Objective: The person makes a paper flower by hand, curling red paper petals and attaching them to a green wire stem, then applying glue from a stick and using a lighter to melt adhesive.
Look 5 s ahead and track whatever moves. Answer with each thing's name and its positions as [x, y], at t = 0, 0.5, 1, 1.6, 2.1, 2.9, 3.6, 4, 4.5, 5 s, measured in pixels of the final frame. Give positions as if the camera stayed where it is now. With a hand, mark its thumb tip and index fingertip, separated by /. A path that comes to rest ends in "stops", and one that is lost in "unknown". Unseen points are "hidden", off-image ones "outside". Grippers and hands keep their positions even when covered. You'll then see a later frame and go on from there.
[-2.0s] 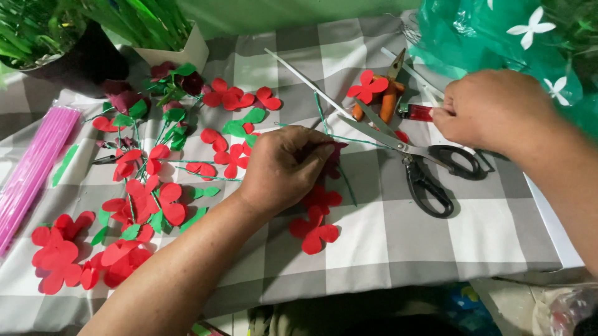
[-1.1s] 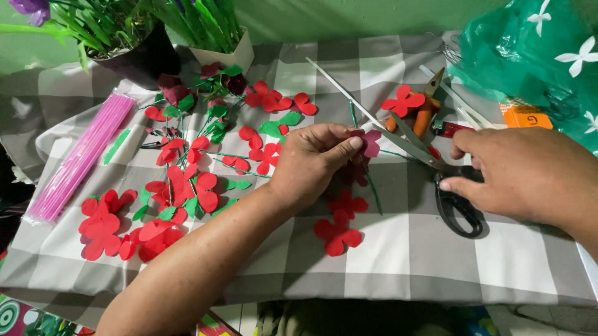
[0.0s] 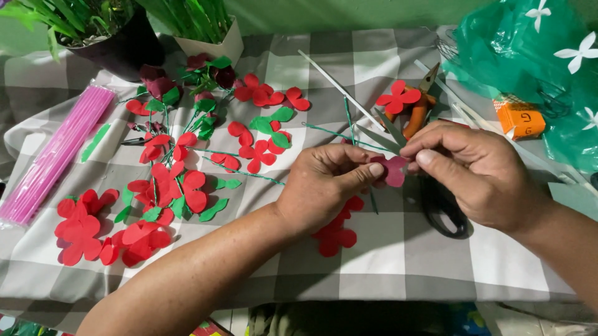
maroon paper petal piece: [392, 170] [398, 170] [395, 175] [394, 180] [390, 177] [380, 168] [385, 171] [366, 153] [389, 174] [390, 182]
left hand: [381, 169]/[381, 167] [359, 167]/[387, 163] [383, 178]/[389, 177] [387, 187]/[389, 183] [388, 183]/[385, 175] [380, 175]/[378, 173] [390, 191]/[378, 186] [365, 161]/[365, 167] [382, 181]/[384, 184] [391, 196]/[384, 194]
right hand: [423, 157]/[403, 155] [412, 168]/[404, 184] [407, 172]/[412, 185] [397, 181]/[404, 189] [398, 177]/[399, 179] [390, 179]/[395, 185] [398, 173]/[397, 175] [434, 181]/[448, 184] [403, 184]/[385, 162] [394, 183]/[397, 184]

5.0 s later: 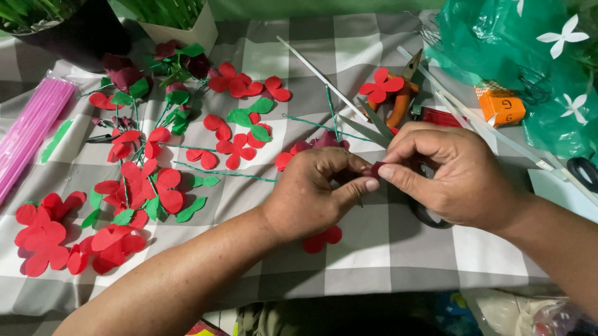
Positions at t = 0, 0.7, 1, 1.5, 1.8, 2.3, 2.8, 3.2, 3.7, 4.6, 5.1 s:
maroon paper petal piece: [377, 170] [340, 134] [329, 125] [314, 115] [317, 115] [336, 127] [339, 127] [339, 129] [336, 123] [305, 99] [281, 84]
black-handled scissors: [386, 140] [407, 162] [408, 162] [414, 138] [396, 150] [378, 152] [377, 153] [377, 153] [379, 149] [401, 159] [396, 146]
left hand: [378, 184]/[371, 183] [338, 139]/[336, 153] [325, 131]/[326, 146] [310, 120]/[314, 133] [315, 122]/[319, 135] [332, 134]/[339, 140] [335, 135]/[343, 144] [337, 137]/[342, 145] [332, 132]/[339, 134] [303, 107]/[298, 119] [279, 92]/[277, 101]
right hand: [381, 171]/[384, 172] [430, 219]/[442, 187] [437, 209]/[435, 174] [462, 186]/[438, 139] [422, 217]/[413, 146] [395, 216]/[399, 150] [393, 213]/[401, 147] [395, 211]/[399, 149] [396, 210]/[400, 145] [430, 188]/[422, 160] [282, 193]/[289, 177]

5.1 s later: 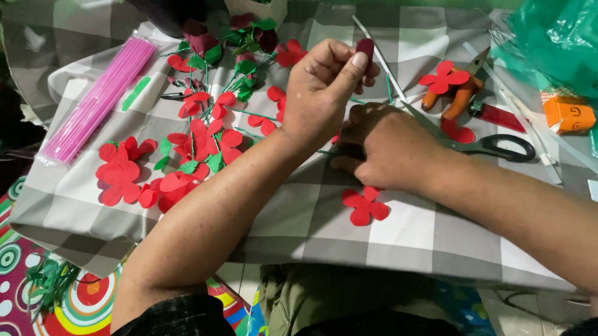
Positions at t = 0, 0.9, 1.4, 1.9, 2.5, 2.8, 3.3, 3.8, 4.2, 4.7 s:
maroon paper petal piece: [365, 49] [431, 116] [439, 128] [444, 137] [447, 137] [443, 137] [418, 105] [419, 109] [422, 117] [437, 128]
green wire stem with bud: [322, 151] [530, 44] [477, 60] [416, 101] [411, 98] [410, 100] [542, 78] [537, 126] [543, 118] [579, 129]
left hand: [363, 57]/[357, 67] [425, 123]/[418, 130] [433, 132]/[422, 138] [437, 142]/[449, 132] [446, 138]/[443, 143] [436, 127]/[430, 136] [409, 112]/[404, 104] [411, 111]/[405, 111] [414, 114]/[410, 117] [427, 126]/[425, 127]
right hand: [335, 164]/[342, 151] [523, 100]/[533, 72] [506, 111]/[473, 104] [452, 140]/[446, 149] [456, 145]/[448, 155] [458, 144]/[449, 149] outside/[595, 119] [592, 142]/outside outside/[568, 135] [517, 118]/[518, 113]

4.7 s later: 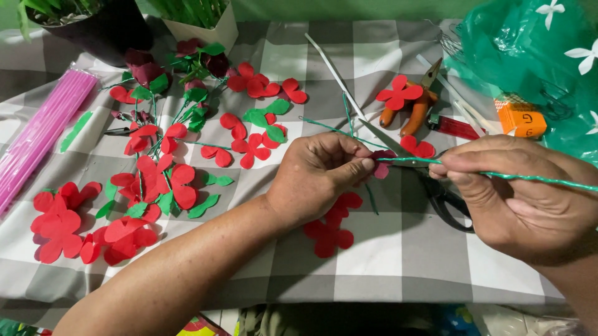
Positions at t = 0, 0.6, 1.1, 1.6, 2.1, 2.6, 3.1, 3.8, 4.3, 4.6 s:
maroon paper petal piece: [381, 163] [381, 162] [378, 160] [388, 173] [391, 179] [392, 183] [390, 183] [391, 174] [394, 170] [383, 161]
green wire stem with bud: [505, 175] [505, 197] [498, 166] [507, 167] [502, 191] [498, 220] [503, 221] [512, 206] [520, 114] [508, 116]
left hand: [371, 162]/[370, 163] [372, 159]/[373, 162] [370, 163]/[367, 160] [377, 169]/[375, 168] [381, 171]/[378, 173] [382, 174]/[384, 178] [381, 174]/[381, 182] [384, 176]/[386, 179] [384, 179]/[389, 173] [370, 165]/[358, 164]
right hand: [448, 161]/[449, 155] [443, 176]/[453, 173] [425, 159]/[425, 153] [427, 162]/[418, 155] [424, 181]/[419, 183] [414, 188]/[417, 180] [413, 185]/[416, 181] [390, 190]/[393, 179] [401, 171]/[396, 167] [399, 163]/[373, 134]

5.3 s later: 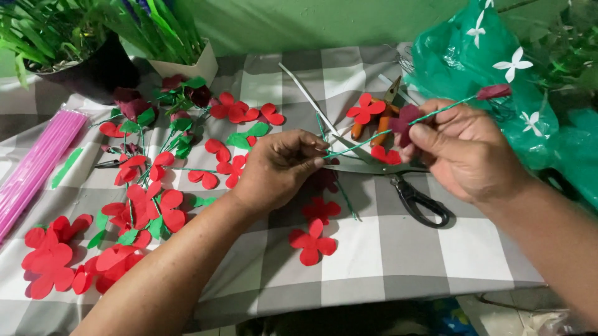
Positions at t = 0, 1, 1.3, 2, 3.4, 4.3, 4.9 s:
maroon paper petal piece: [406, 122] [370, 165] [357, 173] [352, 184] [351, 183] [355, 187] [355, 187]
green wire stem with bud: [397, 128] [348, 166] [341, 173] [345, 182] [345, 180] [348, 185] [350, 187]
left hand: [324, 161]/[323, 153] [360, 184]/[362, 150] [347, 177]/[353, 166] [342, 181]/[345, 179] [351, 186]/[353, 182] [368, 221]/[353, 189] [356, 196]/[353, 188]
right hand: [417, 135]/[418, 118] [381, 172]/[365, 163] [370, 175]/[357, 178] [366, 178]/[354, 184] [360, 190]/[376, 184] [366, 196]/[376, 179] [364, 194]/[378, 183]

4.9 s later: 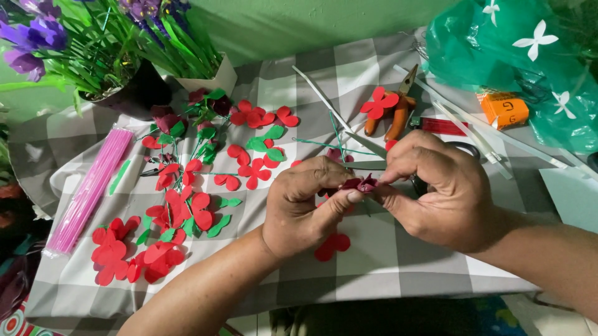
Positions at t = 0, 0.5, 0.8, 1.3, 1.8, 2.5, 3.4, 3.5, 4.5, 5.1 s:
maroon paper petal piece: [359, 186] [362, 185] [362, 185] [363, 185] [358, 183] [345, 173] [347, 177] [347, 177] [368, 203] [393, 209]
green wire stem with bud: [353, 186] [354, 185] [354, 185] [356, 185] [351, 183] [341, 172] [341, 178] [342, 178] [358, 200] [385, 207]
red lighter: [440, 126] [440, 126] [440, 126] [440, 126] [440, 126] [440, 126] [445, 135] [448, 135] [434, 150] [440, 136]
short translucent glue stick: [467, 132] [467, 132] [467, 132] [467, 132] [467, 132] [467, 132] [470, 128] hidden hidden [422, 154]
left hand: [359, 195]/[357, 187] [360, 196]/[358, 188] [361, 195]/[356, 192] [359, 195]/[350, 193] [348, 185]/[354, 176] [339, 177]/[333, 178] [346, 187]/[346, 185] [349, 188]/[345, 183] [364, 213]/[374, 204] [389, 216]/[399, 211]
right hand: [369, 192]/[384, 181] [377, 195]/[383, 188] [376, 191]/[383, 186] [378, 187]/[386, 185] [387, 201]/[398, 175] [493, 119]/[504, 116] [454, 134]/[446, 123] [438, 149]/[439, 121] [451, 139]/[415, 136] [457, 118]/[417, 125]

